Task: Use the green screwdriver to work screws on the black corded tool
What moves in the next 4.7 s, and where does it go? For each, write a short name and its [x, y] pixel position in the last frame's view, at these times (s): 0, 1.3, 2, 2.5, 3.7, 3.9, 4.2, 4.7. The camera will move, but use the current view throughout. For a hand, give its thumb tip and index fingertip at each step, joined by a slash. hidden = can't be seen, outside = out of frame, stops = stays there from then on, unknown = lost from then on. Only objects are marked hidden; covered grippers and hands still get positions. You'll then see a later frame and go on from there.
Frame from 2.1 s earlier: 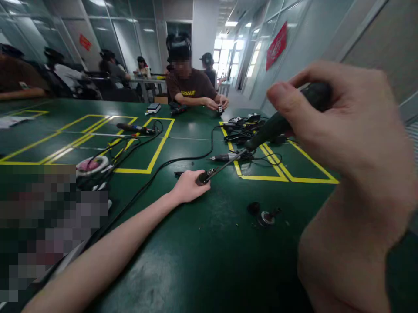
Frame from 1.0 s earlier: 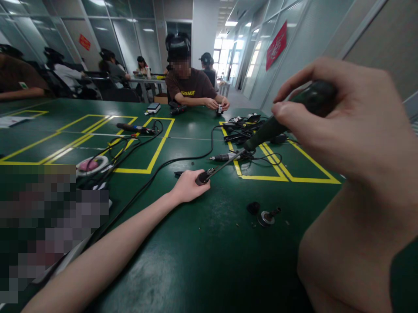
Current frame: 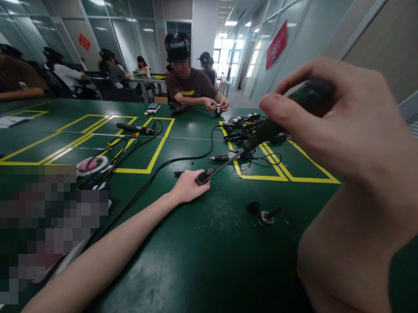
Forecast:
right hand: [255, 100]/[274, 110] [267, 107]/[271, 106] [264, 90]/[281, 119] [261, 96]/[275, 115] [273, 99]/[272, 103] [265, 101]/[276, 109] [268, 109]/[273, 107] [273, 110]/[274, 106]

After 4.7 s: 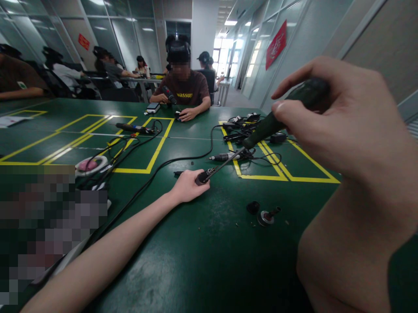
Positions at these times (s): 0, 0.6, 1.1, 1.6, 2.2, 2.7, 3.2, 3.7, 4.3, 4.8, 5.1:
right hand: [272, 109]/[274, 106] [261, 99]/[276, 112] [261, 99]/[277, 115] [263, 96]/[279, 115] [267, 108]/[275, 110] [271, 108]/[275, 107] [262, 108]/[274, 108] [270, 104]/[276, 109] [258, 97]/[276, 115] [258, 95]/[279, 116] [268, 106]/[275, 104]

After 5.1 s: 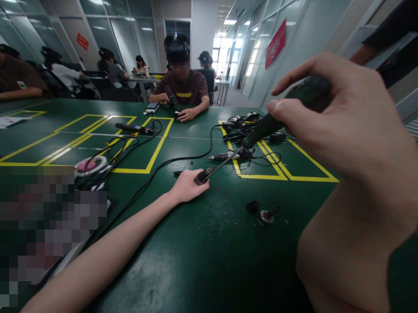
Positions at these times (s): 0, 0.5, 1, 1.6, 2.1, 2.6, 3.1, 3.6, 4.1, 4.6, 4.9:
right hand: [267, 106]/[274, 103] [266, 107]/[276, 102] [269, 107]/[275, 107] [257, 94]/[275, 114] [256, 98]/[273, 113] [259, 104]/[269, 111] [259, 101]/[269, 109] [259, 100]/[275, 108] [262, 108]/[272, 109] [261, 99]/[276, 110] [270, 110]/[275, 105]

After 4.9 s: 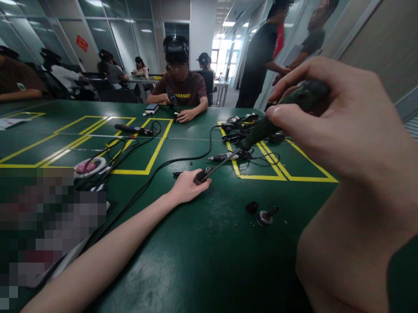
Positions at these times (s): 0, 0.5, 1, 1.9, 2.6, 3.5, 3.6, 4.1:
right hand: [267, 111]/[272, 107] [262, 106]/[273, 111] [259, 103]/[271, 113] [267, 114]/[272, 107] [271, 119]/[274, 109] [269, 121]/[269, 108] [270, 120]/[273, 112] [269, 114]/[272, 115]

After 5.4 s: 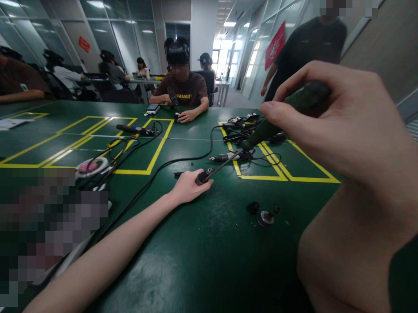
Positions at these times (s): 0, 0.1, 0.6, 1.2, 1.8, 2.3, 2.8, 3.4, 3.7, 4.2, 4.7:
right hand: [264, 108]/[277, 112] [269, 113]/[279, 112] [264, 118]/[276, 108] [260, 113]/[274, 114] [258, 114]/[271, 113] [265, 123]/[272, 115] [258, 107]/[273, 114] [260, 110]/[272, 112] [266, 114]/[282, 113] [266, 114]/[279, 113] [258, 114]/[276, 116]

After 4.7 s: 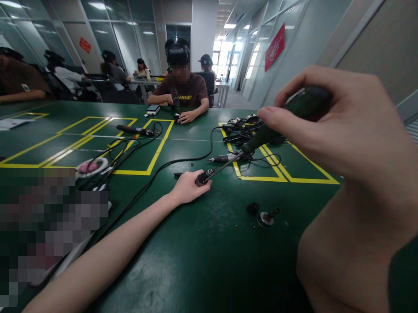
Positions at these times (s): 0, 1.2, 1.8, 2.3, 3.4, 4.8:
right hand: [258, 115]/[276, 118] [263, 114]/[274, 109] [254, 102]/[278, 119] [253, 99]/[275, 120] [263, 115]/[276, 115] [265, 108]/[273, 113]

